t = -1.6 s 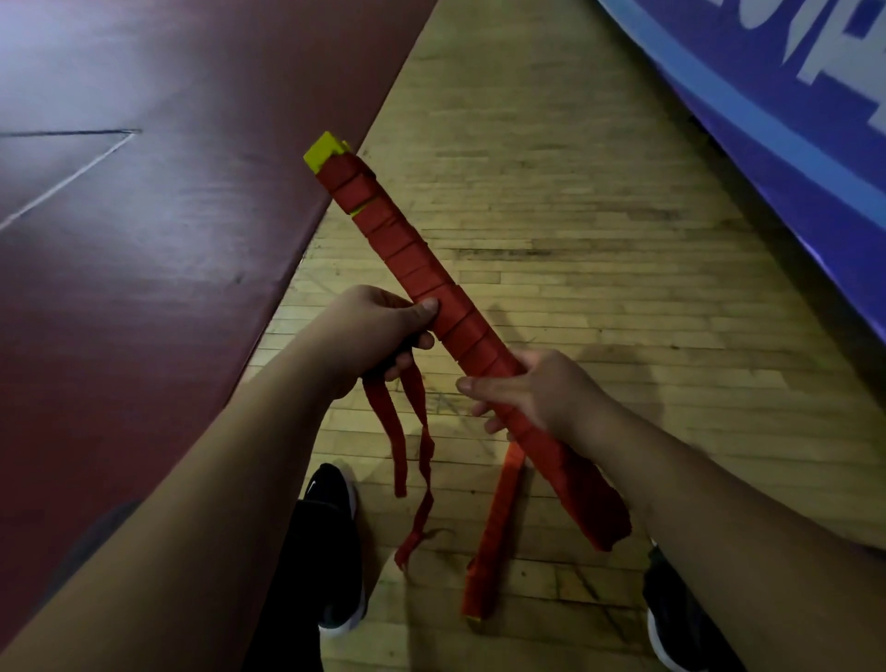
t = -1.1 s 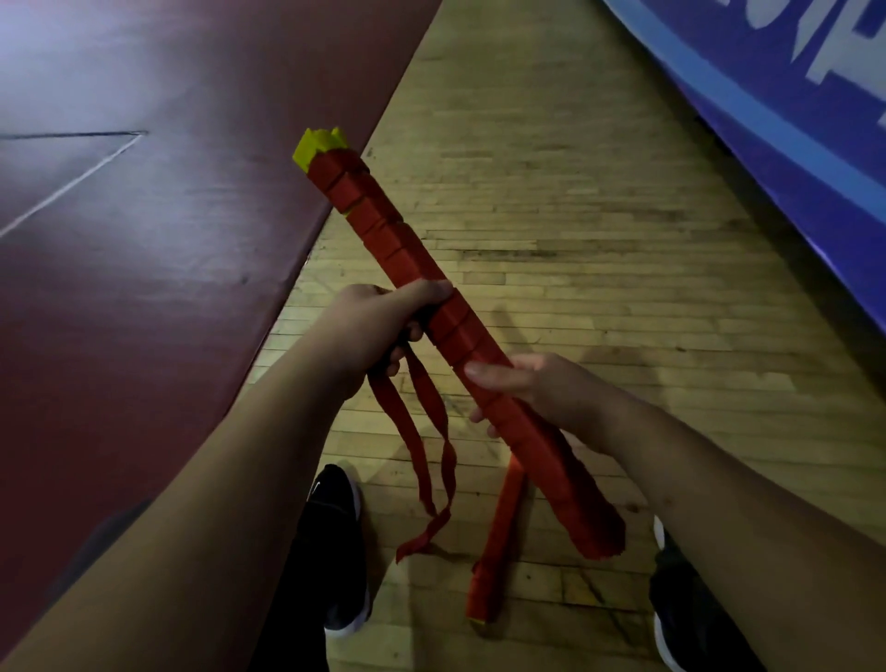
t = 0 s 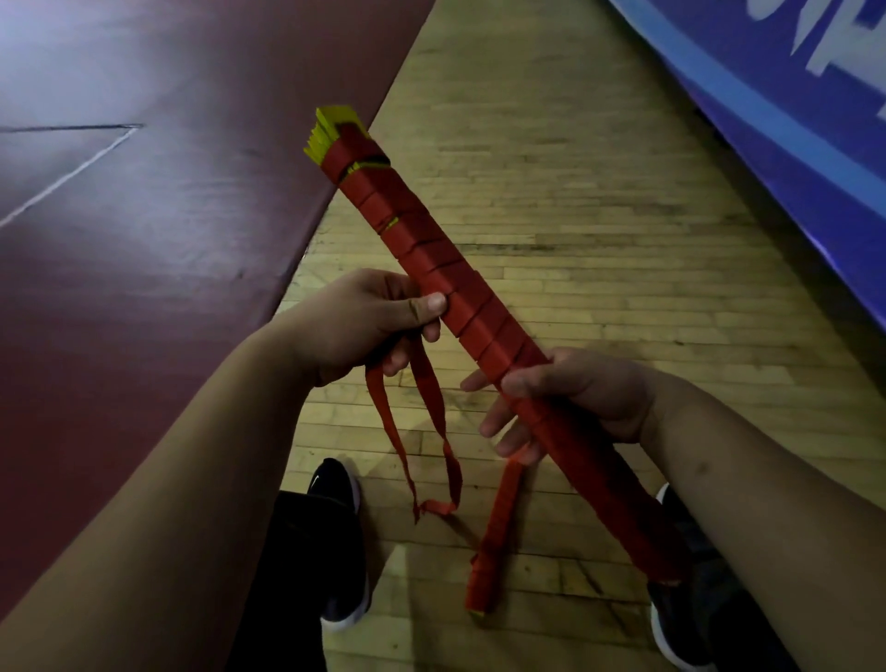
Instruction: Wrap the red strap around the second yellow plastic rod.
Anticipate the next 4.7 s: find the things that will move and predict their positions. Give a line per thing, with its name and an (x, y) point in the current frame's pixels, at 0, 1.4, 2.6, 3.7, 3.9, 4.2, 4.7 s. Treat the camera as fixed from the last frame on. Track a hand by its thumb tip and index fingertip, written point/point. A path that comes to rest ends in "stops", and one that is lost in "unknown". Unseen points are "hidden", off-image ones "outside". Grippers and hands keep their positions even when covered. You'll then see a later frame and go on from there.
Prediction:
yellow rod bundle wrapped in red strap: (494, 344) (486, 355) (491, 372) (505, 362) (509, 362) (500, 356) (490, 355)
left hand: (446, 296)/(431, 332) (457, 274)/(448, 328) (454, 303)/(443, 341) (459, 261)/(445, 317) (452, 270)/(437, 325) (444, 284)/(428, 333) (445, 300)/(437, 321)
right hand: (499, 387)/(468, 389) (478, 354)/(472, 387) (460, 399)/(474, 385) (503, 375)/(444, 395) (504, 381)/(458, 387) (488, 387)/(471, 373) (467, 390)/(477, 363)

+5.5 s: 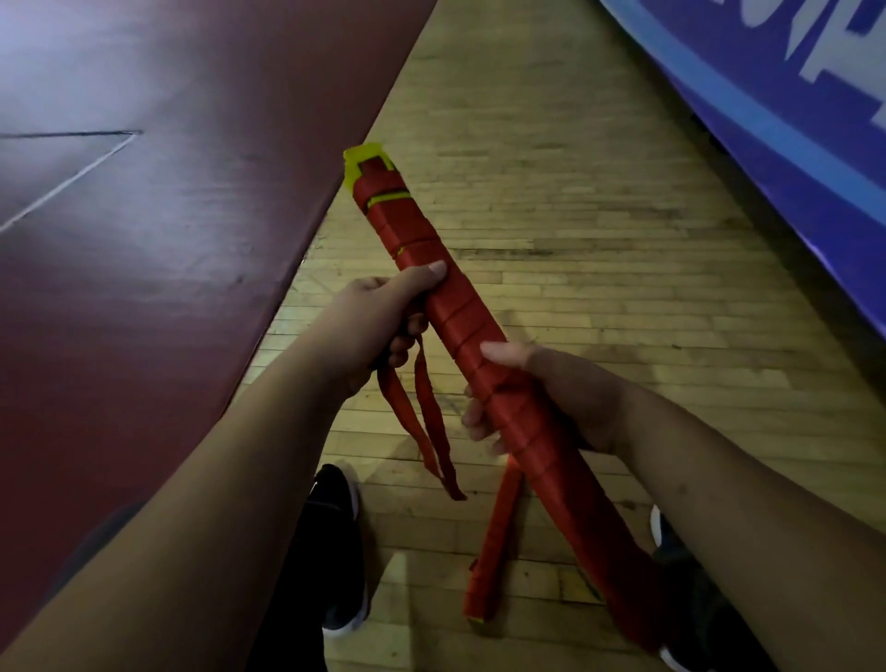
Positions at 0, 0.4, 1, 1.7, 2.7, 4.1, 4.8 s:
yellow rod bundle wrapped in red strap: (498, 388) (515, 385) (510, 387) (493, 371) (494, 409) (495, 386) (487, 399)
left hand: (443, 269)/(428, 311) (452, 262)/(441, 315) (449, 292)/(435, 334) (447, 294)/(434, 315) (447, 298)/(429, 357) (436, 298)/(415, 337) (440, 291)/(422, 332)
right hand: (473, 355)/(464, 395) (490, 379)/(444, 396) (475, 390)/(474, 384) (456, 369)/(474, 363) (454, 407)/(462, 403) (463, 387)/(456, 398) (442, 397)/(458, 401)

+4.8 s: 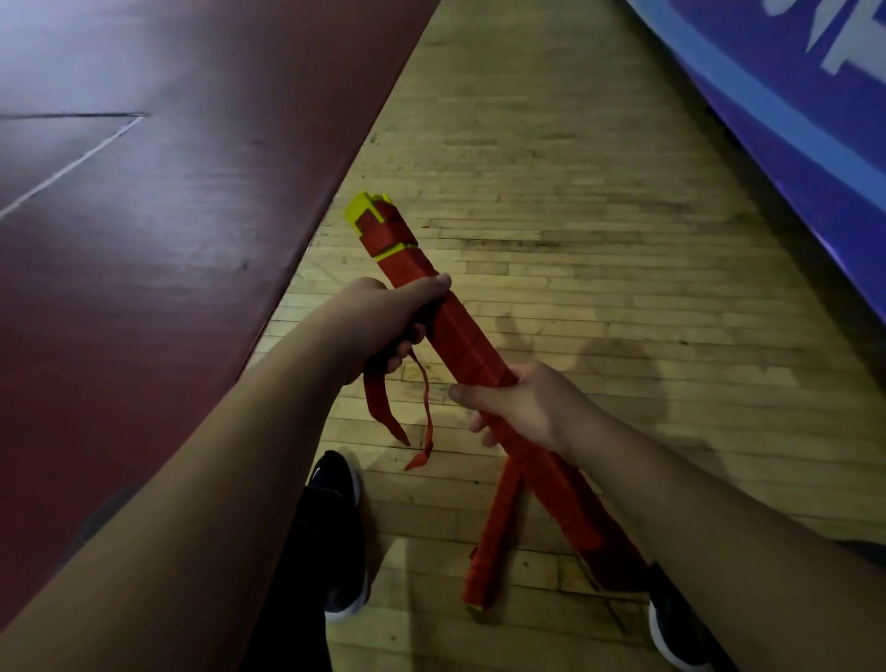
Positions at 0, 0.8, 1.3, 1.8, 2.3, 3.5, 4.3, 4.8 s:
yellow rod bundle wrapped in red strap: (494, 388) (518, 378) (503, 378) (497, 405) (509, 398) (499, 399) (508, 395) (515, 397)
left hand: (449, 277)/(430, 319) (458, 244)/(445, 303) (448, 275)/(434, 315) (441, 283)/(426, 331) (466, 248)/(439, 306) (450, 281)/(433, 330) (424, 228)/(417, 281) (432, 247)/(416, 304)
right hand: (449, 385)/(464, 389) (507, 359)/(432, 401) (471, 389)/(462, 381) (444, 404)/(466, 400) (487, 374)/(421, 433) (442, 394)/(469, 392) (501, 350)/(451, 433) (471, 368)/(452, 397)

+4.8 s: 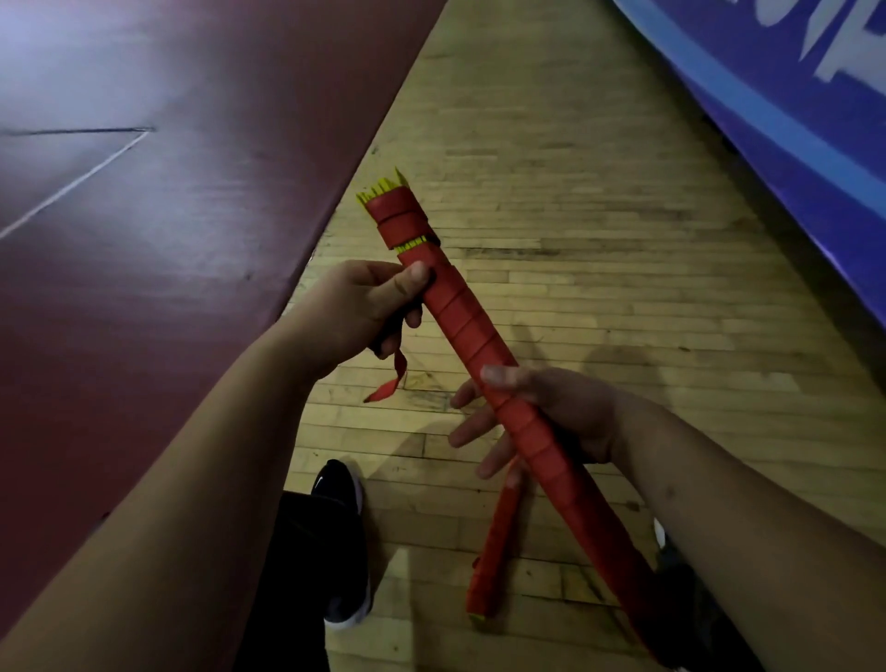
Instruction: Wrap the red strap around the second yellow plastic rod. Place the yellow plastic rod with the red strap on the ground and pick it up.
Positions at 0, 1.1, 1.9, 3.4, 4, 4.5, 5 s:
yellow rod bundle wrapped in red strap: (515, 406) (496, 398) (520, 407) (488, 404) (495, 438) (515, 480) (513, 482)
left hand: (432, 261)/(417, 315) (426, 266)/(410, 306) (430, 251)/(414, 300) (398, 223)/(403, 283) (493, 326)/(486, 336) (528, 392)/(518, 398) (525, 419)/(525, 411)
right hand: (471, 379)/(453, 406) (454, 406)/(468, 391) (481, 386)/(442, 394) (465, 380)/(444, 409) (464, 426)/(470, 429) (496, 468)/(506, 471) (508, 469)/(519, 489)

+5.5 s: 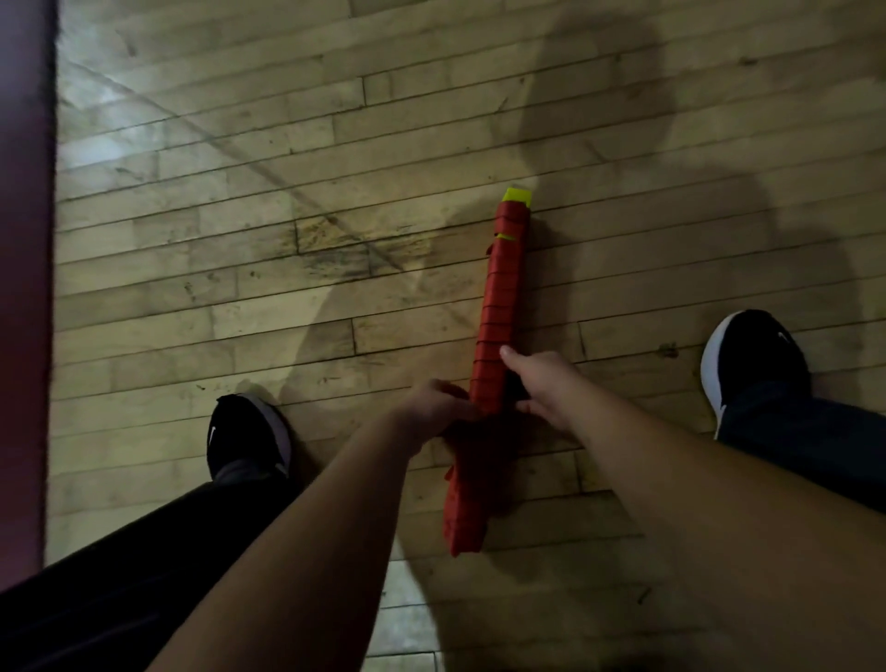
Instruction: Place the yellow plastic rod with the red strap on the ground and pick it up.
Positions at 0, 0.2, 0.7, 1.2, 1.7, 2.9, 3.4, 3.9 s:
yellow rod bundle wrapped in red strap: (490, 367) (487, 381) (618, 45) hidden hidden hidden hidden hidden
left hand: (479, 415)/(474, 408) (485, 419)/(479, 410) (641, 181)/(610, 185) unknown
right hand: (497, 348)/(505, 360) (497, 358)/(488, 368) outside/(548, 17) unknown

